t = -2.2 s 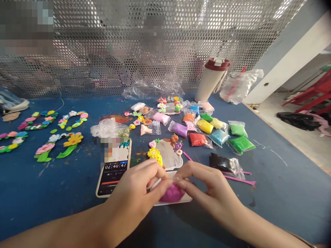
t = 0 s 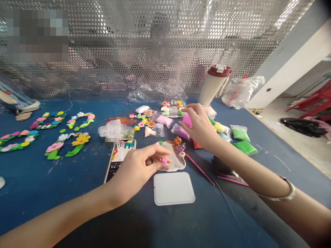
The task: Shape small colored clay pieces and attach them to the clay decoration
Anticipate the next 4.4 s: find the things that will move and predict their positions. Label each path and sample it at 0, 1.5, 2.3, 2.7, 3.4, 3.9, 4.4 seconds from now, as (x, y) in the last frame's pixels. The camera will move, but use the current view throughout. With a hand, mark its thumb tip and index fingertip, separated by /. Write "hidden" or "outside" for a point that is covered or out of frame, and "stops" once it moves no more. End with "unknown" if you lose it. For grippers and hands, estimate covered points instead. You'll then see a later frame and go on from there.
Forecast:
magenta clay piece for a swirl flower: (164, 161) hidden hidden (177, 193) (177, 189) (178, 188) (180, 187)
left hand: (168, 162)/(170, 161) (179, 183)/(184, 190) (181, 193)/(181, 199) (182, 196)/(180, 200) (182, 190)/(181, 197) (179, 182)/(180, 192) (183, 187)/(182, 198)
right hand: (183, 121)/(180, 112) (195, 179)/(192, 182) (181, 179)/(176, 181) (181, 180)/(176, 181) (191, 172)/(180, 170) (188, 184)/(180, 175) (183, 186)/(176, 182)

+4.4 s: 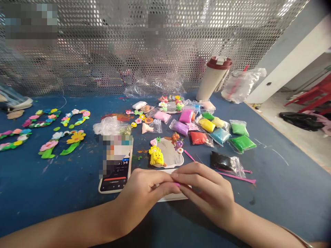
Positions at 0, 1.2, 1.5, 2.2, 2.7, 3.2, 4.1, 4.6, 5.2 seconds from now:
magenta clay piece for a swirl flower: (177, 185) (176, 176) (177, 178) (178, 178) (177, 176) (189, 171) (177, 179) (170, 173) (165, 173)
left hand: (179, 185)/(179, 195) (171, 178)/(171, 180) (175, 183)/(173, 181) (177, 186)/(175, 183) (175, 179)/(173, 183) (175, 173)/(179, 189) (171, 175)/(181, 178) (172, 172)/(173, 179) (171, 174)/(172, 184)
right hand: (179, 184)/(172, 180) (181, 181)/(178, 178) (183, 177)/(178, 178) (183, 178)/(180, 179) (179, 184)/(173, 174) (186, 174)/(184, 174) (176, 184)/(173, 184) (183, 160)/(178, 176) (183, 159)/(179, 175)

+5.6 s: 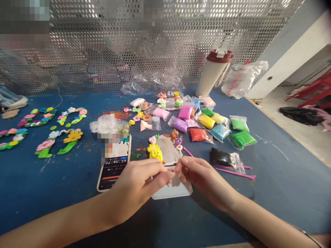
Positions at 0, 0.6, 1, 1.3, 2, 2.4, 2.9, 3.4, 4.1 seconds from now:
magenta clay piece for a swirl flower: (166, 174) (170, 178) (167, 174) (168, 177) (175, 171) (177, 173) (176, 172) (173, 173) (174, 175)
left hand: (170, 174)/(172, 184) (174, 179)/(178, 173) (168, 184)/(177, 167) (171, 186)/(179, 168) (169, 175)/(169, 169) (174, 183)/(172, 174) (174, 176)/(169, 176) (174, 177)/(167, 173) (174, 183)/(169, 180)
right hand: (181, 157)/(177, 174) (176, 170)/(173, 179) (170, 178)/(165, 176) (168, 177)/(166, 176) (177, 175)/(172, 170) (180, 174)/(174, 173) (179, 175)/(172, 171) (180, 178)/(169, 168) (179, 176)/(169, 170)

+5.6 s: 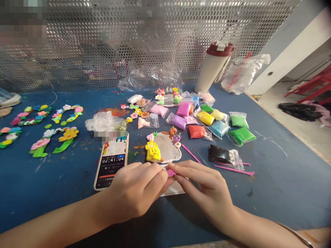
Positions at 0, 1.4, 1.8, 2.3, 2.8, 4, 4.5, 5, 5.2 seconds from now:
magenta clay piece for a swirl flower: (171, 173) (173, 166) (173, 167) (172, 167) (172, 167) (176, 161) (164, 144) (158, 134) (158, 134)
left hand: (170, 179)/(166, 177) (173, 164)/(170, 176) (173, 165)/(170, 177) (173, 166)/(170, 176) (173, 167)/(168, 177) (154, 139)/(156, 152) (143, 126)/(145, 139) (144, 129)/(145, 142) (144, 129)/(145, 143)
right hand: (178, 177)/(165, 169) (179, 170)/(174, 167) (180, 173)/(173, 169) (180, 174)/(175, 170) (180, 176)/(173, 171) (179, 161)/(174, 159) (159, 133)/(159, 136) stops

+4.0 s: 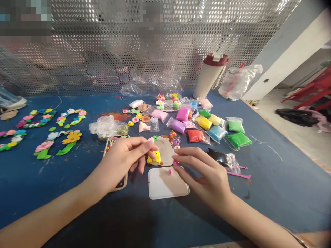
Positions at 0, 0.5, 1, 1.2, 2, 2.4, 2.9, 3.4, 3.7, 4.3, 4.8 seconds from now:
magenta clay piece for a swirl flower: (175, 163) (163, 145) (156, 136) (157, 136) hidden hidden hidden hidden hidden hidden hidden
left hand: (155, 141)/(157, 154) (144, 130)/(146, 142) (146, 133)/(147, 145) (145, 132)/(146, 145) (146, 133)/(144, 147) (146, 133)/(144, 147) (143, 132)/(143, 145) (142, 131)/(144, 142) stops
right hand: (178, 163)/(173, 160) (159, 137)/(159, 139) (159, 136)/(157, 138) (159, 136)/(157, 139) (167, 137)/(161, 139) (165, 141)/(159, 143) (165, 138)/(160, 142) (165, 134)/(162, 139) (161, 136)/(161, 136) (160, 136)/(159, 137) (164, 131)/(161, 131)

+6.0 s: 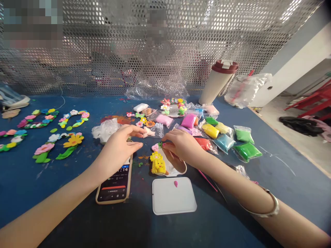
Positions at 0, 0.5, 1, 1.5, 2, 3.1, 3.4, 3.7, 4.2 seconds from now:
small bag of brown clay: (148, 112) (148, 112) (148, 112) (152, 109) (171, 130) (170, 142) (172, 135) (175, 127) (171, 124)
left hand: (144, 141)/(145, 134) (145, 139)/(144, 137) (149, 125)/(147, 126) (154, 107)/(152, 103) (175, 122)/(167, 131) (179, 131)/(170, 142) (174, 129)/(171, 140) (172, 123)/(170, 134) (177, 132)/(176, 113)
right hand: (166, 144)/(165, 143) (164, 143)/(165, 146) (170, 156)/(167, 159) (180, 132)/(177, 135) (174, 113)/(177, 134) (175, 136)/(178, 143) (175, 129)/(179, 140) (175, 119)/(179, 132) (179, 121)/(184, 133)

